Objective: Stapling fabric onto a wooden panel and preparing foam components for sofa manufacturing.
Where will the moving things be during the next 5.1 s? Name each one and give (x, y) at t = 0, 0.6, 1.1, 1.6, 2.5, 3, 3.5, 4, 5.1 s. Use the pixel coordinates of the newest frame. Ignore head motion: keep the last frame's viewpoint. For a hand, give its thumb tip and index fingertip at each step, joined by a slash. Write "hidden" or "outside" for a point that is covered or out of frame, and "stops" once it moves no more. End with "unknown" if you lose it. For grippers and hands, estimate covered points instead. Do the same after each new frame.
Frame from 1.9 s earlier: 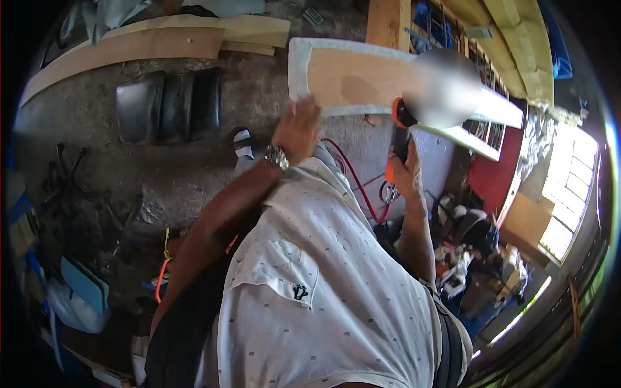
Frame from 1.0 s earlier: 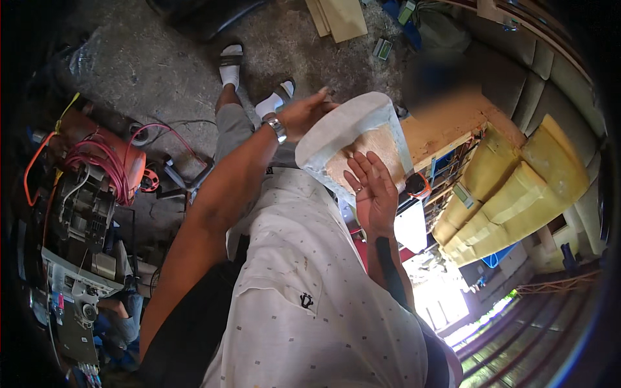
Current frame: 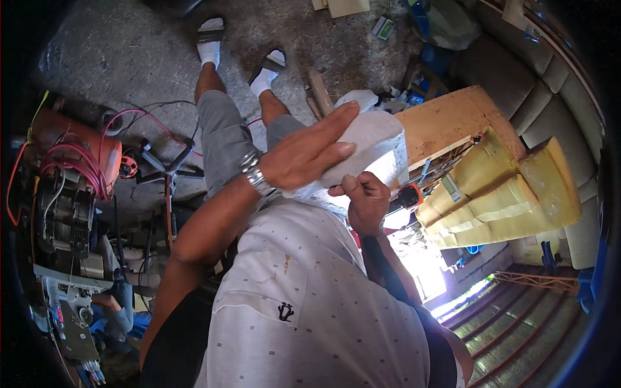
orange and black pneumatic staple gun: (405, 199) (405, 199) (410, 205) (403, 212) (404, 186) (408, 202) (406, 201) (401, 187) (403, 200)
long fabric-wrapped wooden panel: (371, 155) (376, 171) (420, 256) (405, 263) (367, 251) (362, 214) (374, 240) (364, 246) (357, 223)
left hand: (347, 141)/(353, 108) (393, 125)/(402, 125) (416, 202)/(428, 158) (397, 205)/(433, 181) (374, 202)/(418, 174) (362, 119)/(369, 113) (374, 188)/(380, 142) (358, 206)/(374, 166) (340, 164)/(350, 144)
right hand: (347, 179)/(343, 183) (357, 187)/(349, 192) (409, 224)/(420, 217) (399, 243)/(404, 238) (396, 267)/(410, 250) (391, 262)/(402, 247) (393, 260)/(407, 242) (384, 269)/(401, 250) (381, 265)/(394, 248)

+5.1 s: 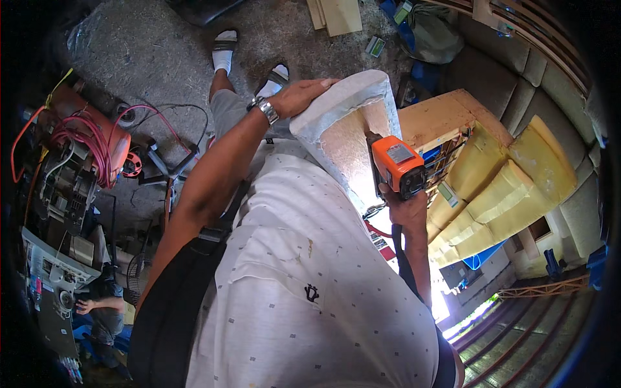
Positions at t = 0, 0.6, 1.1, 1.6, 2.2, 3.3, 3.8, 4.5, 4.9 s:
orange and black pneumatic staple gun: (396, 165) (388, 156) (368, 157) (368, 163) (362, 166) (369, 147) stops
long fabric-wrapped wooden panel: (349, 141) (344, 148) (354, 113) (361, 116) (359, 118) (346, 118) (361, 87) (348, 119) (348, 119)
left hand: (330, 82)/(339, 82) (325, 124)/(332, 90) (318, 135)/(333, 90) (312, 127)/(318, 88) (307, 138)/(308, 100) (257, 94)/(263, 96) (284, 124)/(292, 83) (277, 83)/(274, 101) (281, 93)/(270, 108)
right hand: (378, 186)/(389, 174) (369, 193)/(380, 166) (354, 189)/(366, 174) (351, 195)/(361, 179) (346, 200)/(355, 183) (351, 168)/(359, 154) (308, 92)/(307, 67) (345, 46)/(360, 55) (355, 36)/(365, 37)

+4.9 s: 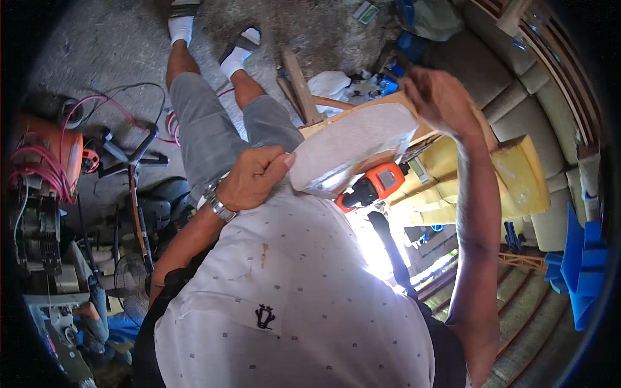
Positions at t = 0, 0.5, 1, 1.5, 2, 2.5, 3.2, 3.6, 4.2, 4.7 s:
orange and black pneumatic staple gun: (374, 186) (374, 186) (374, 186) (359, 194) (323, 240) (233, 282) (238, 235) (252, 235) (267, 234) (285, 230)
large black-handled scissors: hidden hidden (353, 207) (353, 207) (353, 207) (341, 207) (347, 217) (338, 231) (326, 225) (329, 228)
left hand: (293, 162)/(275, 176) (324, 228)/(333, 172) (459, 165)/(443, 133) (342, 187)/(317, 158) (364, 223)/(366, 216) (346, 207)/(349, 208) (347, 218)/(348, 217) (337, 233)/(338, 231) (325, 226)/(324, 224) (327, 230)/(326, 227)
right hand: (407, 81)/(417, 83) (443, 144)/(447, 127) (360, 243)/(385, 234) (347, 217)/(360, 208) (317, 264)/(315, 251) (231, 293)/(232, 288) (243, 241)/(231, 240) (256, 236)/(251, 237) (272, 234)/(269, 234) (289, 233)/(286, 232)

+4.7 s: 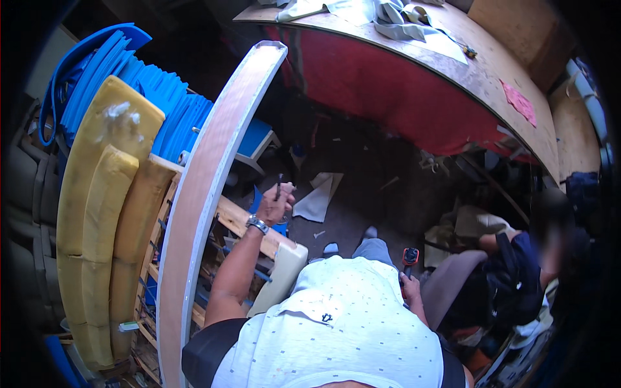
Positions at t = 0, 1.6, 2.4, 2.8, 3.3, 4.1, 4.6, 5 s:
orange and black pneumatic staple gun: (409, 262) hidden (323, 9) (330, 11) stops
large black-handled scissors: (278, 187) hidden hidden (273, 62) (292, 45) (281, 53) (284, 52) (292, 49)
long fabric-wrapped wooden panel: (186, 233) (176, 197) (231, 170) stops
left hand: (289, 186)/(291, 192) (219, 111)/(226, 114) (224, 158)/(228, 167) (269, 71)/(270, 70) (273, 44)/(270, 39) (275, 67)/(270, 64) (274, 64)/(272, 64) (264, 68)/(263, 69)
right hand: (400, 273)/(399, 280) (250, 23)/(248, 18) (294, 13)/(290, 8) (285, 57)/(278, 58) (304, 46)/(312, 49) (284, 53)/(298, 62) (288, 55)/(296, 59) (301, 48)/(309, 53)

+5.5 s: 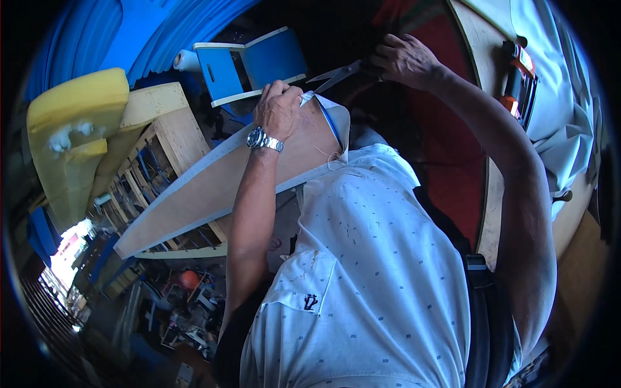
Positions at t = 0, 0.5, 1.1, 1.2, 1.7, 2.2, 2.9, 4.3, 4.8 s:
large black-handled scissors: (345, 72) (326, 85) (345, 100) (373, 100) (327, 123) (337, 110) (341, 152) (343, 173) (366, 173)
small white fabric scrap: (307, 98) (301, 101) (287, 114) (294, 126) (289, 136) (203, 180) hidden hidden hidden
left hand: (297, 97)/(298, 93) (294, 97)/(293, 94) (281, 113)/(279, 111) (289, 135)/(286, 132) (282, 138)/(282, 133) (233, 181)/(229, 179) (329, 207)/(327, 202) (338, 215)/(338, 212) (335, 169)/(342, 155)
right hand: (383, 74)/(375, 55) (359, 80)/(350, 64) (375, 114)/(378, 110) (395, 124)/(397, 120) (358, 137)/(357, 112) (371, 117)/(369, 103) (361, 140)/(340, 125) (362, 166)/(355, 155) (410, 168)/(411, 161)

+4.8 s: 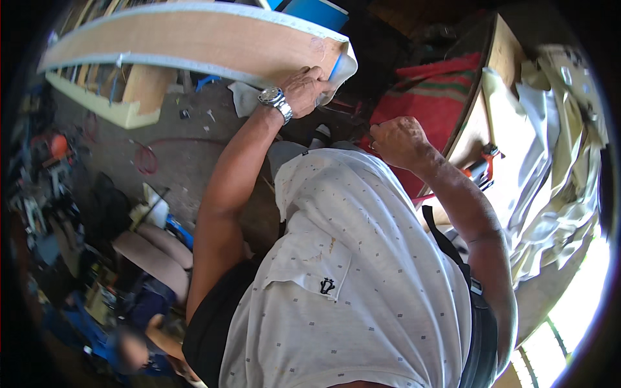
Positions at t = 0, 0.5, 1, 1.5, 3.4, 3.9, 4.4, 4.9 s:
large black-handled scissors: (342, 113) (345, 134) (317, 126) (300, 140) (391, 189) (482, 159) (479, 154) (476, 150)
left hand: (313, 92)/(331, 87) (312, 99)/(315, 98) (300, 98)/(304, 100) (289, 90)/(296, 87) (221, 131)/(218, 129) (303, 49)/(298, 51) (362, 37)/(358, 34) (374, 57)/(365, 52)
right hand: (381, 142)/(384, 139) (359, 170)/(368, 157) (316, 159)/(330, 152) (304, 171)/(309, 177) (366, 189)/(365, 194) (477, 157)/(480, 163) (471, 117)/(475, 117) (370, 85)/(375, 79)

